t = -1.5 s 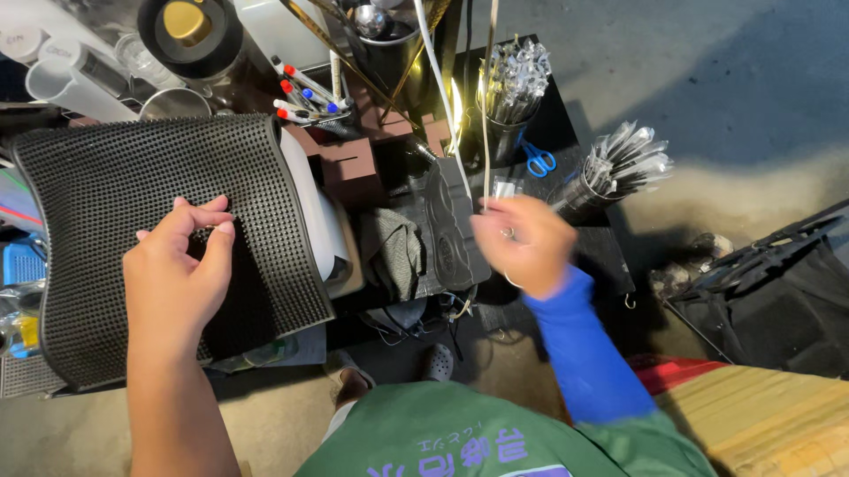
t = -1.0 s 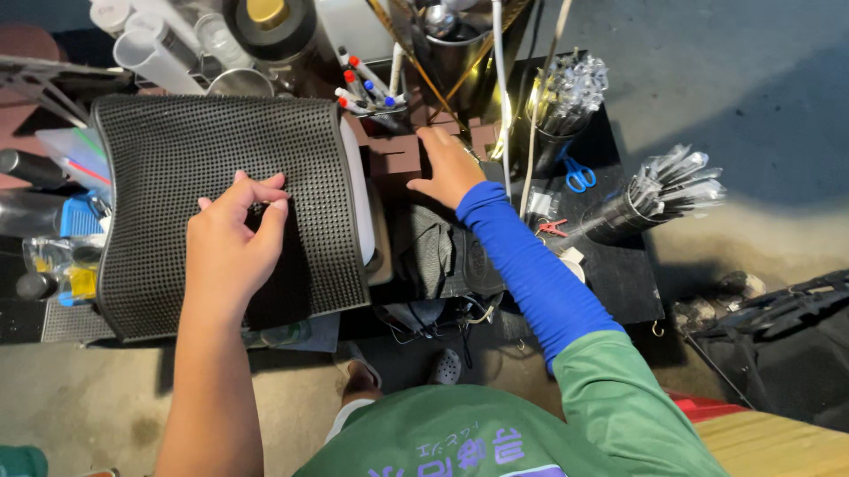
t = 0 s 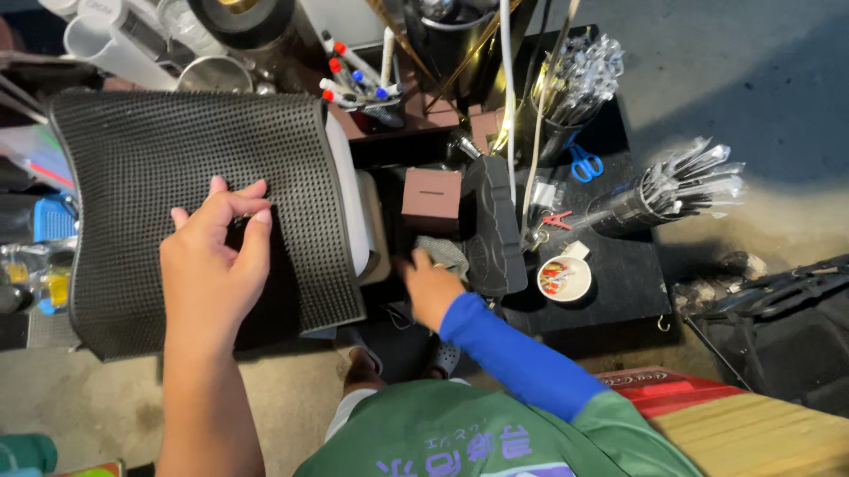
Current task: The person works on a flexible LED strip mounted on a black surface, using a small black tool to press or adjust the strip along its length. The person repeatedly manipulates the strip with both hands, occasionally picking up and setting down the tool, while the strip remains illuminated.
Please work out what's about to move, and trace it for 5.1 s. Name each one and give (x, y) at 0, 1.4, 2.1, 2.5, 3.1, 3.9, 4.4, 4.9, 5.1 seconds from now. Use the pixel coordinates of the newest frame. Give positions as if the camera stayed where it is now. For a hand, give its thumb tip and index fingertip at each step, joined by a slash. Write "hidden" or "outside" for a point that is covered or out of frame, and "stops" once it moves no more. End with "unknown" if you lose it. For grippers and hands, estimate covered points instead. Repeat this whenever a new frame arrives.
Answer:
gray cloth: (444, 257) (461, 202) (461, 202) (461, 202) (461, 202) (464, 191) (579, 200) (545, 189) (548, 197)
black coffee tamper: hidden hidden (370, 177) (553, 280) (749, 280) (803, 125) (609, 92) (572, 38) (517, 1)
black holder densely packed with wrapped straws: (570, 98) (570, 98) (570, 98) (570, 98) (570, 98) (570, 98) (572, 80) (546, 6) outside
left hand: (261, 214)/(261, 211) (246, 229)/(239, 224) (248, 231)/(246, 221) (281, 247)/(284, 239) (422, 166)/(422, 167) (413, 217)/(417, 204) (542, 250)/(557, 271) (527, 240)/(539, 251) (546, 256)/(566, 265)
right hand: (424, 298)/(407, 269) (370, 146)/(361, 137) (390, 218)/(361, 177) (561, 331)/(584, 265) (769, 299)/(733, 218) (787, 122)/(792, 115) (596, 106)/(588, 84) (562, 56)/(555, 31) (507, 17)/outside

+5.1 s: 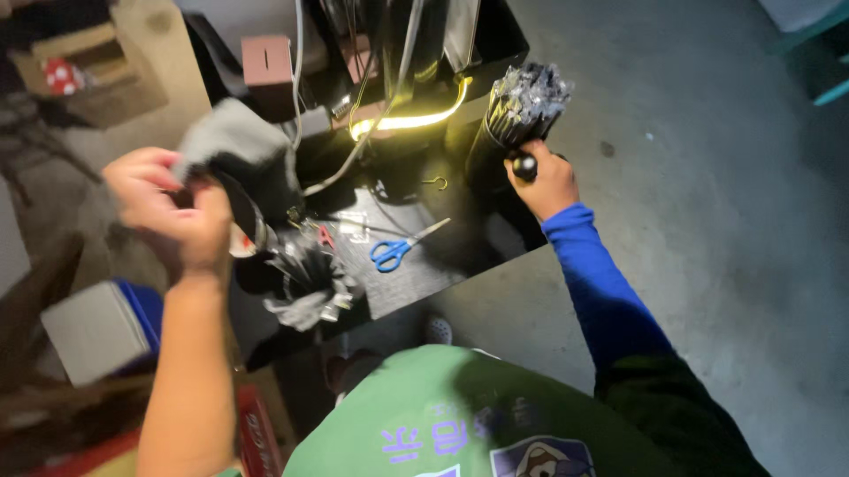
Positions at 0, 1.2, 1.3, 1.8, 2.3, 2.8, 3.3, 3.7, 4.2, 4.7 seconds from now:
gray cloth: (243, 156) (504, 198) (487, 203) (488, 203) (493, 178) stops
black coffee tamper: (524, 167) (522, 200) (505, 202) (508, 219) (540, 255) (447, 313) (424, 228) (428, 230) (420, 215) (409, 199)
black holder densely packed with wrapped straws: (517, 122) (496, 97) stops
black holder with fanned wrapped straws: (302, 276) (302, 276) (302, 276) (316, 286) (497, 212) stops
left hand: (195, 179)/(171, 183) (359, 299)/(264, 277) (330, 340)/(222, 304) (361, 296)/(340, 278) (493, 246)/(454, 214) (360, 239)/(378, 246) (398, 188)/(403, 186) (399, 180)/(405, 178) stops
right hand: (507, 163)/(523, 150) (501, 211)/(507, 192) (488, 215)/(498, 183) (489, 237)/(495, 198) (520, 261)/(531, 221) (437, 313)/(440, 294) (429, 217)/(422, 207) (433, 219)/(426, 211) (416, 219)/(423, 206) (402, 205)/(414, 190)

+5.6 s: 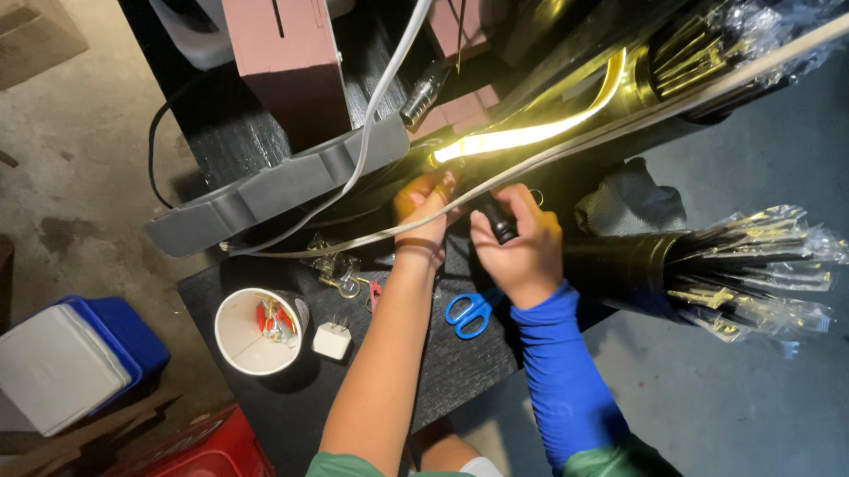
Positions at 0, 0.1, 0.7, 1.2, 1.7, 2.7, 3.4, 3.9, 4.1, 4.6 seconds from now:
black coffee tamper: (495, 217) (501, 226) (494, 232) (495, 232) (492, 218) (517, 252) (489, 246) (500, 232) stops
right hand: (480, 219)/(499, 200) (478, 224)/(496, 202) (478, 225)/(492, 209) (478, 230)/(497, 211) (483, 217)/(501, 207) (529, 241)/(511, 217) (484, 266)/(513, 245) (494, 243)/(505, 220) (490, 228)/(503, 210) (488, 230)/(501, 211)

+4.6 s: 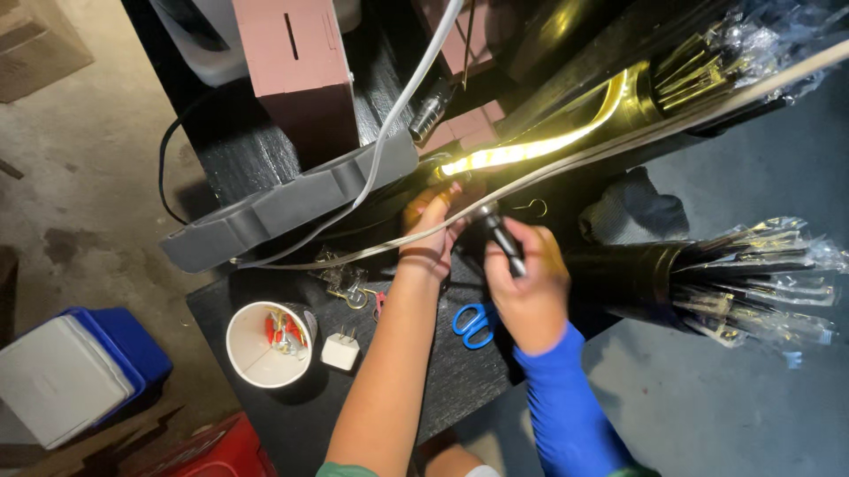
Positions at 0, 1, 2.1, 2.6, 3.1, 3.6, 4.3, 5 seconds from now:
black coffee tamper: (500, 238) (488, 229) (550, 337) (553, 358) (483, 262) (478, 276) stops
right hand: (491, 239)/(502, 221) (484, 236)/(501, 217) (556, 333)/(531, 326) (555, 357)/(542, 349) (470, 269)/(485, 244) (475, 189)/(468, 192) (467, 187)/(461, 205) (505, 225)/(501, 217)

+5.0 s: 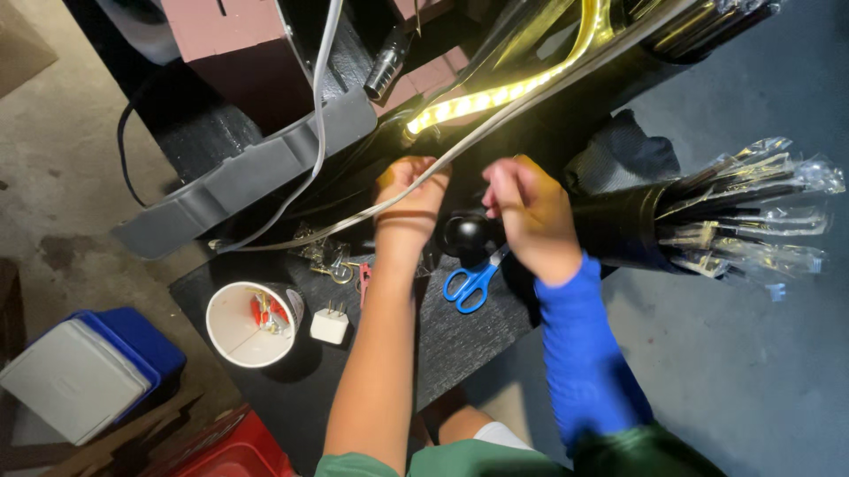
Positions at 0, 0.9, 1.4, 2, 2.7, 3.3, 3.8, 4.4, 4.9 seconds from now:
black coffee tamper: (467, 236) (431, 325) (427, 339) stops
small metal screw hook: hidden hidden hidden (443, 184) (437, 161) hidden hidden hidden hidden
left hand: (445, 158)/(435, 161) (388, 340)/(385, 324) (364, 360)/(352, 343) (442, 229)/(431, 216) (434, 151)/(436, 156) (432, 150)/(435, 151) (433, 151)/(437, 153) (426, 158)/(430, 162) (435, 155)/(437, 156)
right hand: (485, 180)/(482, 173) (437, 335)/(422, 305) (388, 263)/(385, 242) (454, 168)/(458, 155) (445, 159)/(443, 149) (437, 152)/(447, 145) (437, 177)/(438, 163) (448, 151)/(440, 167) (482, 158)/(469, 158)

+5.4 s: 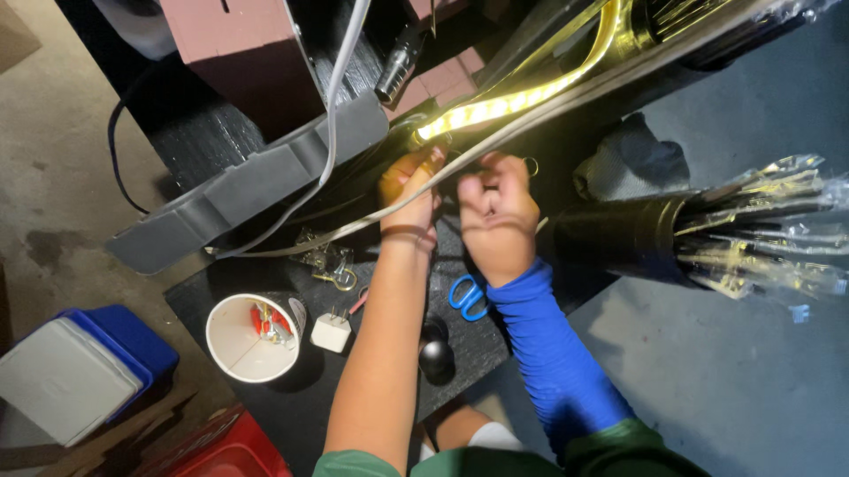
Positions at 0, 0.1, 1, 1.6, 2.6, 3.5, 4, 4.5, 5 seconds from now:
left hand: (439, 150)/(442, 152) (441, 153)/(444, 153) (435, 152)/(440, 152) (432, 155)/(438, 161) (425, 148)/(430, 158) (428, 152)/(433, 163) (427, 149)/(430, 155) (425, 148)/(424, 156) (428, 150)/(433, 158)
right hand: (464, 182)/(471, 171) (464, 180)/(465, 170) (459, 171)/(463, 173) (452, 171)/(449, 177) (454, 168)/(445, 181) (450, 157)/(438, 169) (442, 164)/(444, 164) (440, 182)/(458, 167) (458, 151)/(448, 167)

